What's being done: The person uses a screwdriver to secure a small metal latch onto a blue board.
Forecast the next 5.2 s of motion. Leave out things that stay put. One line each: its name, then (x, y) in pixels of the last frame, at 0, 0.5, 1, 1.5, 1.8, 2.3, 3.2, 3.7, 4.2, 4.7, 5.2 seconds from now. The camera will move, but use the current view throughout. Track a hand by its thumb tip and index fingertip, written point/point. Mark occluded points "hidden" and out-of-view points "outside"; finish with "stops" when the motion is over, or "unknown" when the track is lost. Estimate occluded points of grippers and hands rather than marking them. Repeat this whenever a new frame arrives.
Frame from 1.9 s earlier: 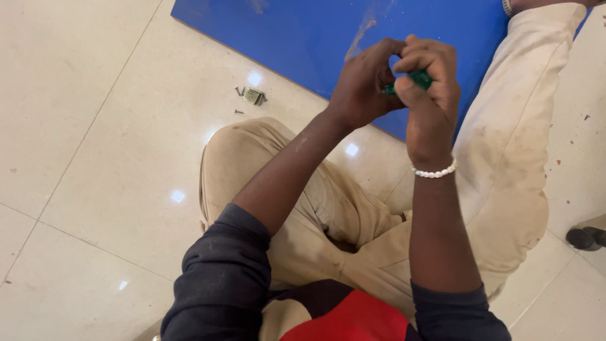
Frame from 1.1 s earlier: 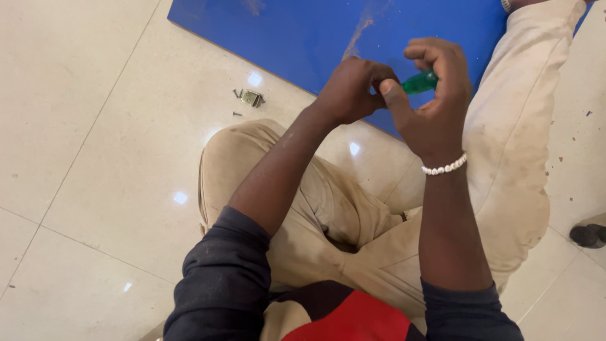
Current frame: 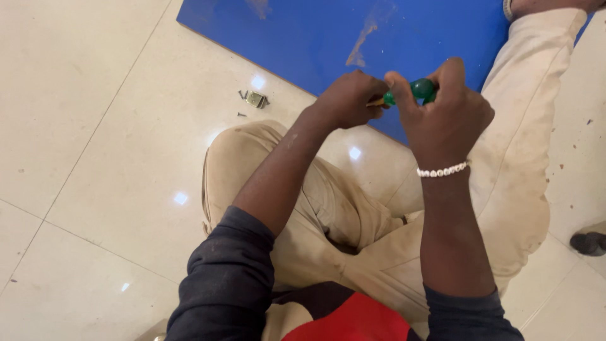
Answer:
green-handled screwdriver with yellow shaft: (391, 98) (397, 105) (402, 88) (399, 92) (399, 92) (398, 103) (370, 104) (369, 104) (408, 103) (415, 120) (404, 109)
left hand: (377, 111)/(377, 102) (371, 117)/(369, 112) (376, 109)/(376, 102) (373, 108)/(374, 104) (370, 107)/(373, 106) (376, 116)/(385, 102) (442, 128)/(439, 116) (438, 129)/(435, 103) (427, 113)/(417, 94) (412, 130)/(421, 94) (405, 123)/(407, 99)
right hand: (389, 75)/(432, 87) (400, 83)/(427, 89) (413, 71)/(424, 58) (409, 81)/(426, 72) (408, 82)/(428, 75) (409, 80)/(430, 81) (427, 72)/(428, 62) (423, 68)/(424, 57) (412, 83)/(437, 71) (444, 78)/(440, 90) (403, 115)/(421, 97)

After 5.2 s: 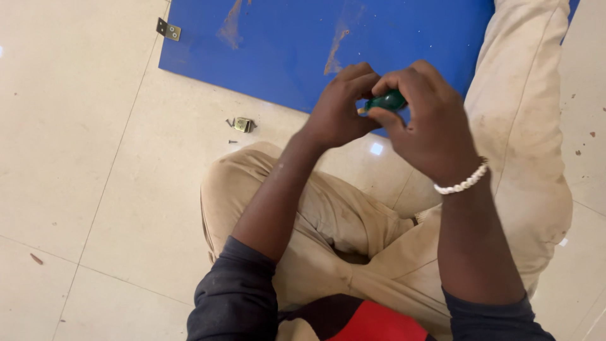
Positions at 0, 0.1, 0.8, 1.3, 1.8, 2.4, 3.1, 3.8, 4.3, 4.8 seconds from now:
green-handled screwdriver with yellow shaft: (376, 104) (379, 109) (377, 82) (380, 75) (370, 91) (373, 97) (350, 100) hidden hidden hidden
left hand: (385, 115)/(380, 91) (386, 121)/(381, 98) (380, 99)/(379, 76) (375, 93)/(376, 73) (377, 99)/(382, 78) (403, 105)/(394, 75) (413, 87)/(393, 68) (413, 106)/(414, 86) (410, 106)/(413, 91) (412, 115)/(416, 95)
right hand: (371, 113)/(383, 92) (383, 113)/(383, 98) (371, 84)/(385, 61) (352, 64)/(397, 62) (362, 58)/(403, 72) (374, 65)/(408, 77) (372, 63)/(375, 16) (352, 59)/(379, 0) (353, 60)/(374, 10) (364, 48)/outside

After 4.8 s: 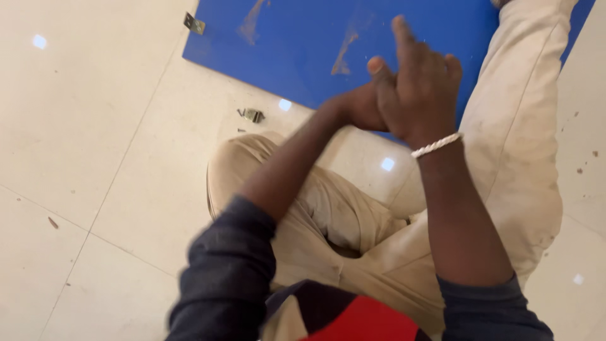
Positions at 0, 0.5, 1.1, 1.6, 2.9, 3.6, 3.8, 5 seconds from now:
left hand: (412, 124)/(417, 107) (424, 110)/(427, 91) (415, 114)/(420, 93) (422, 110)/(426, 74) (409, 123)/(413, 77) (409, 120)/(406, 86) (407, 116)/(407, 78) (376, 107)/(381, 110)
right hand: (370, 56)/(402, 15) (361, 68)/(383, 36) (376, 50)/(385, 37) (359, 52)/(380, 48) (329, 67)/(358, 34) (330, 62)/(367, 16) (328, 56)/(354, 26) (449, 49)/(408, 87)

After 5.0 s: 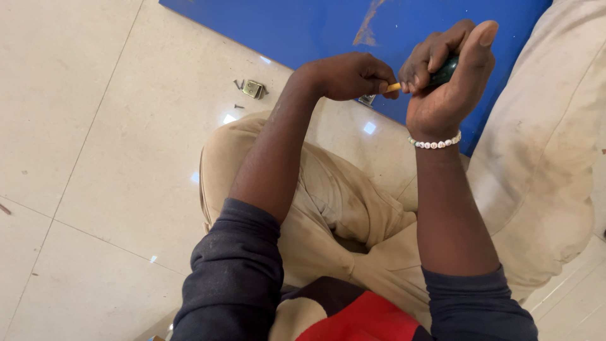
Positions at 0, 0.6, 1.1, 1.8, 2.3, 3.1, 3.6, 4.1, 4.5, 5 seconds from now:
green-handled screwdriver with yellow shaft: (413, 82) (415, 81) (400, 72) (423, 66) (396, 85) (416, 72) (406, 77) (397, 85) (395, 79) hidden
left hand: (391, 90)/(394, 93) (388, 88)/(391, 93) (398, 93)/(414, 64) (410, 96)/(416, 72) (403, 110)/(413, 86) (408, 105)/(419, 92) (405, 108)/(403, 96) (413, 101)/(419, 87) (410, 95)/(417, 80) (447, 97)/(434, 65)
right hand: (501, 35)/(439, 72) (498, 39)/(443, 72) (402, 55)/(424, 42) (399, 73)/(439, 60) (400, 78)/(445, 84) (397, 88)/(442, 71) (388, 89)/(439, 81) (397, 72)/(415, 48) (382, 85)/(399, 71) (365, 80)/(413, 5)

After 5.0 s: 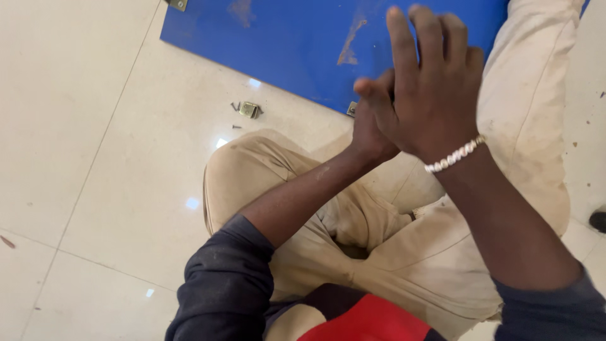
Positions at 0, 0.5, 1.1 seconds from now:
left hand: (427, 102)/(413, 72) (420, 117)/(413, 86) (418, 119)/(421, 92)
right hand: (348, 87)/(388, 18) (349, 70)/(371, 36) (358, 66)/(383, 26)

